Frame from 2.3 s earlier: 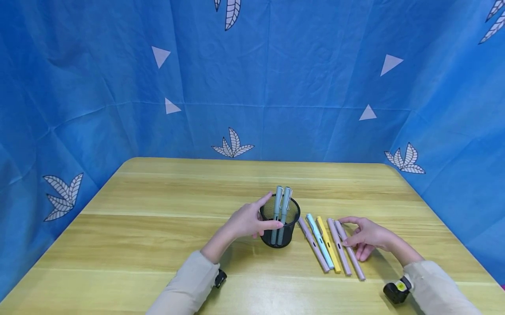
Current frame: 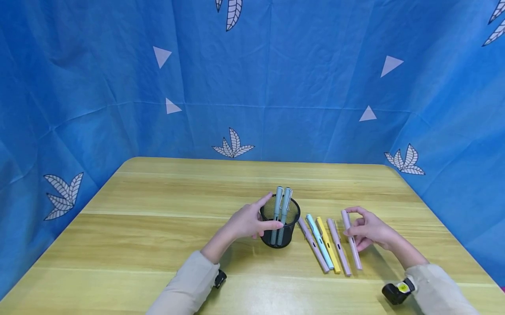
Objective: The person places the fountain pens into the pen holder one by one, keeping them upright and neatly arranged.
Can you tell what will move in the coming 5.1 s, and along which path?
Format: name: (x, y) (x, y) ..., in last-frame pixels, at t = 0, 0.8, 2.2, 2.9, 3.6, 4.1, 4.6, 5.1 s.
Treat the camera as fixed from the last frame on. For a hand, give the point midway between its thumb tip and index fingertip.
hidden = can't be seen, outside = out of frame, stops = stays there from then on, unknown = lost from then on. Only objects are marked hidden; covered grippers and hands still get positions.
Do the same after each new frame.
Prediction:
lilac fountain pen: (352, 240) (348, 234) (327, 213) (316, 202) (308, 193) (305, 190) (301, 192) (297, 197)
right hand: (345, 220) (343, 215) (323, 195) (314, 185) (313, 175) (314, 172) (308, 174) (303, 177)

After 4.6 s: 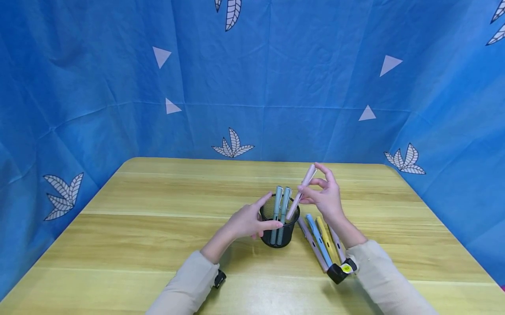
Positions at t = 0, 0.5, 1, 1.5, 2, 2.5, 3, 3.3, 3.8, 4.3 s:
lilac fountain pen: (301, 192) (297, 197) (294, 201) (293, 204) (291, 208) (291, 208) (288, 213) stops
right hand: (307, 174) (302, 177) (299, 181) (296, 184) (294, 188) (294, 187) (294, 189) (293, 189) (292, 191) (296, 188)

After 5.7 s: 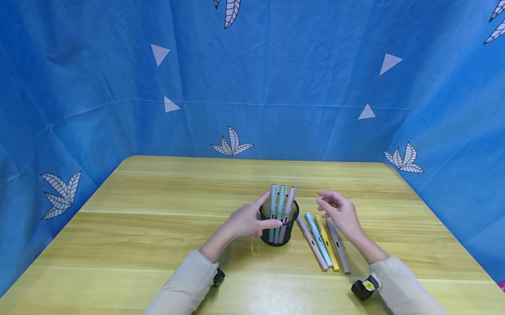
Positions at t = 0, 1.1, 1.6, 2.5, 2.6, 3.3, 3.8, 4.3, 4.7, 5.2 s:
right hand: (318, 197) (325, 210) (327, 214) (329, 222) (329, 223) (329, 223) (329, 224) (331, 224) (334, 225) (339, 221)

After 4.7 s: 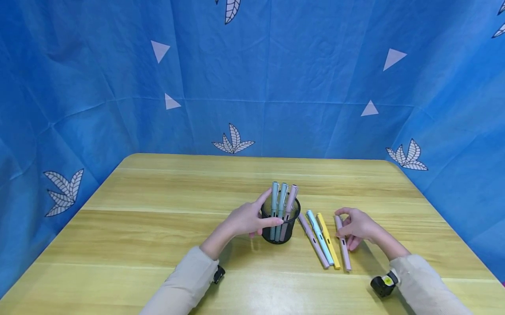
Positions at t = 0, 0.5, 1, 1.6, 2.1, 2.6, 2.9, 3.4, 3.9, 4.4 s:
lilac fountain pen: (343, 243) (345, 237) (342, 232) (337, 220) (331, 214) (324, 207) (321, 204) (317, 198) (313, 193) (312, 186)
right hand: (336, 224) (340, 219) (337, 212) (337, 200) (331, 194) (326, 188) (324, 185) (321, 179) (320, 173) (320, 167)

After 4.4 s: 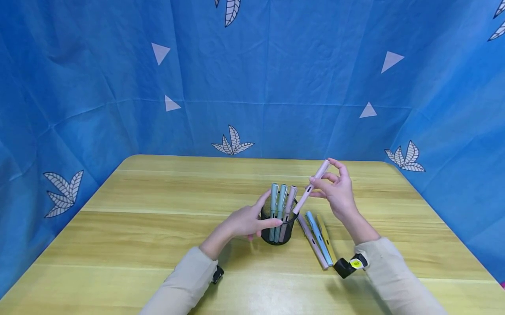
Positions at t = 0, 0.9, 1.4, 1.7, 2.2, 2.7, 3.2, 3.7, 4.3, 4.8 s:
lilac fountain pen: (311, 187) (301, 193) (295, 201) (292, 205) (289, 212) stops
right hand: (319, 168) (307, 173) (301, 180) (299, 182) (294, 188) (296, 188) (303, 188) (308, 191) (315, 196) (317, 203)

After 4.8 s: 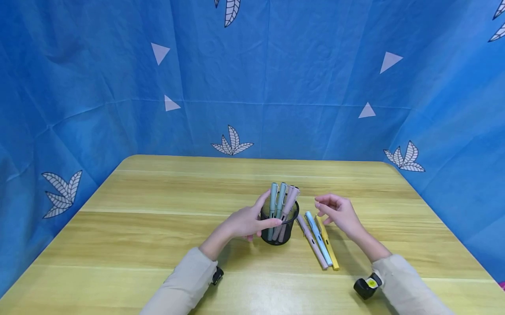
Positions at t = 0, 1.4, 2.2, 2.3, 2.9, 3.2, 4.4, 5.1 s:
yellow fountain pen: (327, 242) (327, 242) (328, 241) (328, 241) (328, 242) (328, 242) (329, 238) (325, 227)
right hand: (317, 202) (320, 214) (319, 222) (319, 222) (320, 223) (320, 223) (323, 219) (324, 209)

